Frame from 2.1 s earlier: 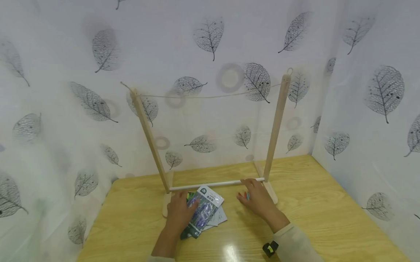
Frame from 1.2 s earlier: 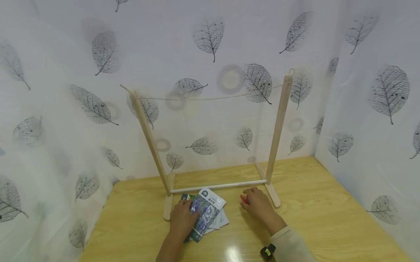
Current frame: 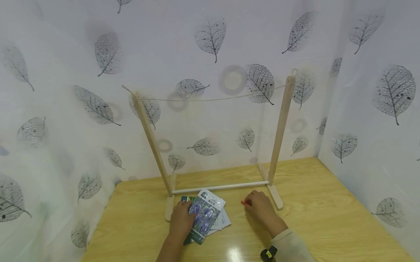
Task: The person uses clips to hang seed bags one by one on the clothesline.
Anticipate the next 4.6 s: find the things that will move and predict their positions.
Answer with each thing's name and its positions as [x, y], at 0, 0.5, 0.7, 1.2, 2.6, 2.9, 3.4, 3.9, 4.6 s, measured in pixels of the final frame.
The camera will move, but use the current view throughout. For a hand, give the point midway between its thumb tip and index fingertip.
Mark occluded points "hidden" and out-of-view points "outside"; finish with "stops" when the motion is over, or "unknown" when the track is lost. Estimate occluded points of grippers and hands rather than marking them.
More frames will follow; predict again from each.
lavender seed packet: [205, 215] [205, 215] [204, 215] [202, 214] [200, 211] [199, 208] [199, 205] [198, 204] [194, 200]
red clothes clip: [244, 203] [244, 205] [245, 201] [243, 199] stops
left hand: [192, 209] [191, 209] [191, 209] [190, 208] [186, 203] [186, 202] [186, 200] [186, 200] [180, 195]
right hand: [245, 206] [246, 206] [245, 205] [242, 201] [241, 195] stops

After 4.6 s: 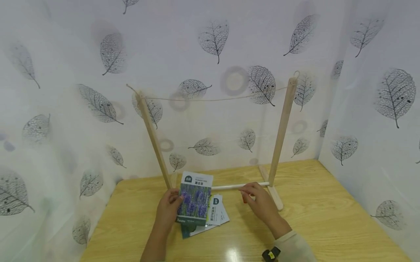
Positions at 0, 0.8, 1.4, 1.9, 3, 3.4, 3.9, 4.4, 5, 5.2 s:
lavender seed packet: [195, 199] [195, 196] [193, 193] [193, 190] [191, 184] [190, 182] [190, 180] [189, 177] [186, 176] [184, 175]
red clothes clip: [244, 196] [244, 195] [243, 189] [244, 187] [246, 177] [246, 174] [244, 170] [242, 167] [240, 164] [239, 161]
left hand: [181, 194] [181, 193] [179, 192] [179, 189] [175, 183] [175, 182] [175, 182] [174, 181] [171, 180] [170, 179]
right hand: [240, 194] [240, 189] [239, 184] [240, 181] [242, 173] [242, 171] [240, 168] [238, 165] [237, 161] [236, 160]

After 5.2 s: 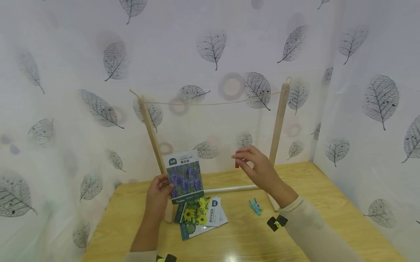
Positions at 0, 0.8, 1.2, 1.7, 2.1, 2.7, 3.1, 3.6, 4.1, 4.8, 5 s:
lavender seed packet: [184, 177] [184, 177] [183, 178] [182, 176] [182, 174] [181, 174] [180, 173] [180, 173] [179, 171] [177, 167] [177, 164]
red clothes clip: [237, 162] [230, 154] [228, 150] [226, 146] [224, 141] [222, 136] [219, 130] [209, 123] [201, 113] [191, 103] [189, 99]
left hand: [170, 181] [169, 182] [168, 182] [168, 180] [166, 178] [165, 177] [164, 176] [164, 175] [163, 171] [162, 168] [161, 165]
right hand: [234, 161] [229, 153] [228, 150] [224, 145] [222, 140] [219, 134] [216, 127] [206, 118] [199, 107] [187, 97] [184, 95]

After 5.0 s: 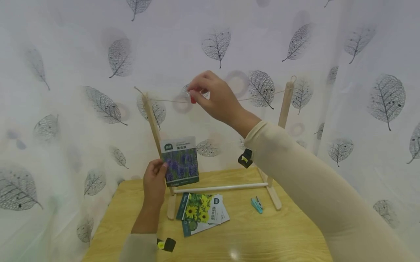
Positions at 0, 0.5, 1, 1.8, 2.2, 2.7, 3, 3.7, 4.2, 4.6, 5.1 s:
lavender seed packet: [180, 162] [178, 155] [177, 152] [172, 146] [172, 142] [172, 138] [172, 136] [171, 134] stops
red clothes clip: [193, 97] [182, 93] [177, 91] [170, 92] [167, 92] [163, 96] [165, 99] [167, 105] stops
left hand: [165, 163] [162, 157] [161, 154] [156, 146] [155, 143] [155, 138] [154, 136] stops
right hand: [189, 93] [180, 89] [175, 87] [168, 83] [163, 83] [160, 87] [160, 90] [163, 97] stops

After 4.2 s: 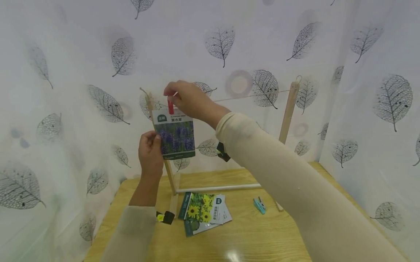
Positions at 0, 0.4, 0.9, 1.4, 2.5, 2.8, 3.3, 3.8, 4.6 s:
left hand: [157, 134] [158, 134] [157, 134] [156, 136] [157, 140] [159, 141] [163, 144] [169, 147] [175, 151]
right hand: [166, 96] [167, 97] [167, 96] [170, 94] [184, 94] [189, 97] [197, 103] [201, 106] [211, 112]

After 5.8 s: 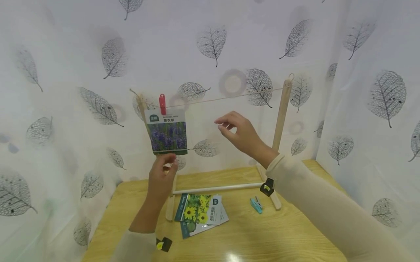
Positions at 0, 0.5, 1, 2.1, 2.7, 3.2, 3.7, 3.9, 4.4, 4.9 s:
left hand: [175, 160] [176, 161] [178, 163] [182, 168] [182, 171] [184, 175] [186, 178] [188, 180] [189, 183] [190, 187]
right hand: [217, 125] [221, 129] [225, 135] [235, 145] [238, 152] [241, 158] [243, 162] [243, 164] [246, 168] [245, 174]

